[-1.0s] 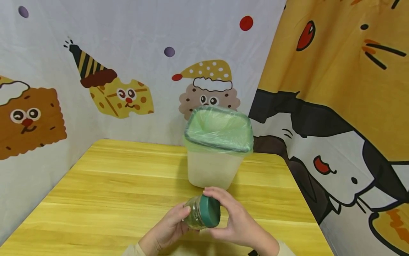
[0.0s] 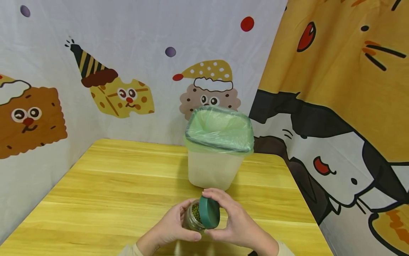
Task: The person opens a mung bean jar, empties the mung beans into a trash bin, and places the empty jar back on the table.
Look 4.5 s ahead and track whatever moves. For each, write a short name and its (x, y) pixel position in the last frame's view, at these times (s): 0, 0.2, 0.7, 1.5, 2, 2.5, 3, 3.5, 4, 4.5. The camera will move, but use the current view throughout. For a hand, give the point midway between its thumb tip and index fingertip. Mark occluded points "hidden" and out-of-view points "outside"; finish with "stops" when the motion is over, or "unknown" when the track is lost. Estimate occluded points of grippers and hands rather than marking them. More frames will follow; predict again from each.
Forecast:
small clear glass jar: (194, 216) (194, 215) (196, 215) (194, 213) (193, 214) (193, 213) (193, 213) (194, 213) (199, 211) (202, 210)
round dark green jar lid: (209, 212) (209, 212) (215, 207) (251, 200) (254, 199) stops
right hand: (205, 213) (205, 213) (210, 207) (248, 198) (252, 197) (252, 196) (238, 200) (223, 208) (211, 213) (207, 214)

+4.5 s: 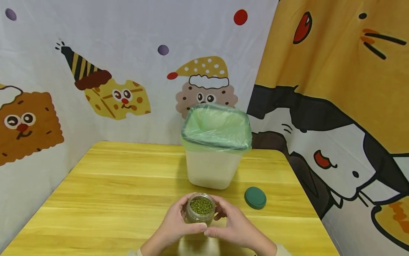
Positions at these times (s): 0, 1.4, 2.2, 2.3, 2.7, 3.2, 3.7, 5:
small clear glass jar: (200, 210) (193, 135) (198, 109) (199, 107) (202, 103) (204, 99) (205, 97) (207, 103)
left hand: (204, 210) (200, 135) (201, 110) (202, 109) (205, 104) (207, 101) (208, 98) (207, 104)
right hand: (205, 214) (206, 141) (217, 146) stops

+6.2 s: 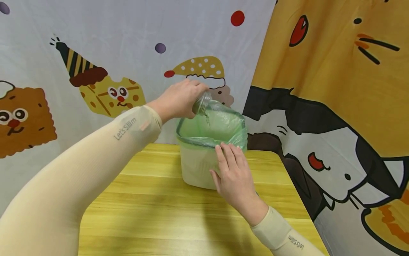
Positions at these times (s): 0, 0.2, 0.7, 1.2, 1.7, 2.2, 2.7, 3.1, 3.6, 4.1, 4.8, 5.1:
left hand: (202, 103) (202, 102) (204, 101) (204, 101) (204, 101) (204, 101) (205, 101) (206, 100) (209, 98) (209, 97) stops

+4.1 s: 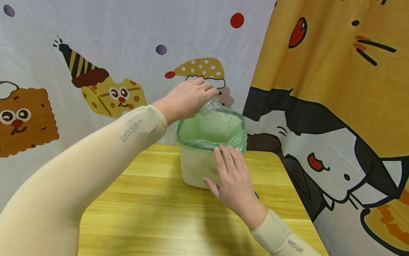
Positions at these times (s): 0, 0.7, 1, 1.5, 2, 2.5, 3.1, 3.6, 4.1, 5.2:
small clear glass jar: (208, 103) (209, 104) (209, 104) (209, 104) (209, 104) hidden hidden (209, 106) (199, 100) (191, 91)
left hand: (209, 98) (212, 97) (212, 97) (213, 98) (211, 98) (215, 104) (214, 106) (210, 100) (202, 101) (196, 90)

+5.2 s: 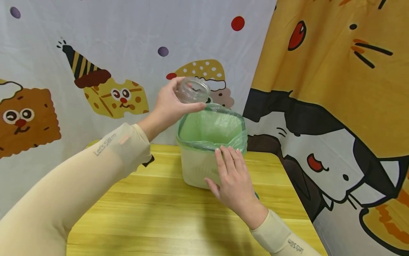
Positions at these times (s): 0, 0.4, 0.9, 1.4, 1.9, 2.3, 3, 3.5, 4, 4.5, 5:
small clear glass jar: (192, 92) (189, 91) (183, 91) (169, 94) (155, 106) (146, 131) (112, 160) (105, 174) (104, 188) (106, 195) (112, 201)
left hand: (198, 92) (195, 91) (190, 91) (176, 93) (163, 104) (154, 130) (119, 158) (111, 172) (109, 187) (113, 190) (120, 198)
right hand: (212, 165) (212, 166) (212, 166) (213, 166) (212, 166) (213, 165) (214, 164) (244, 184) (263, 194) (265, 198) (265, 203)

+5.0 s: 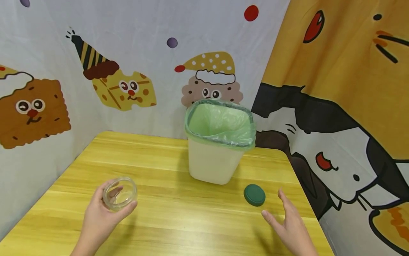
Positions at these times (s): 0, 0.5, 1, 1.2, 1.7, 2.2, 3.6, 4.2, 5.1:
small clear glass jar: (120, 194) (123, 198) (127, 201) (129, 201) (135, 200) (141, 199) (143, 199) stops
left hand: (128, 191) (129, 197) (131, 201) (133, 201) (140, 200) (145, 199) stops
right hand: (273, 201) (272, 205) (270, 207) (269, 208) (267, 211) unknown

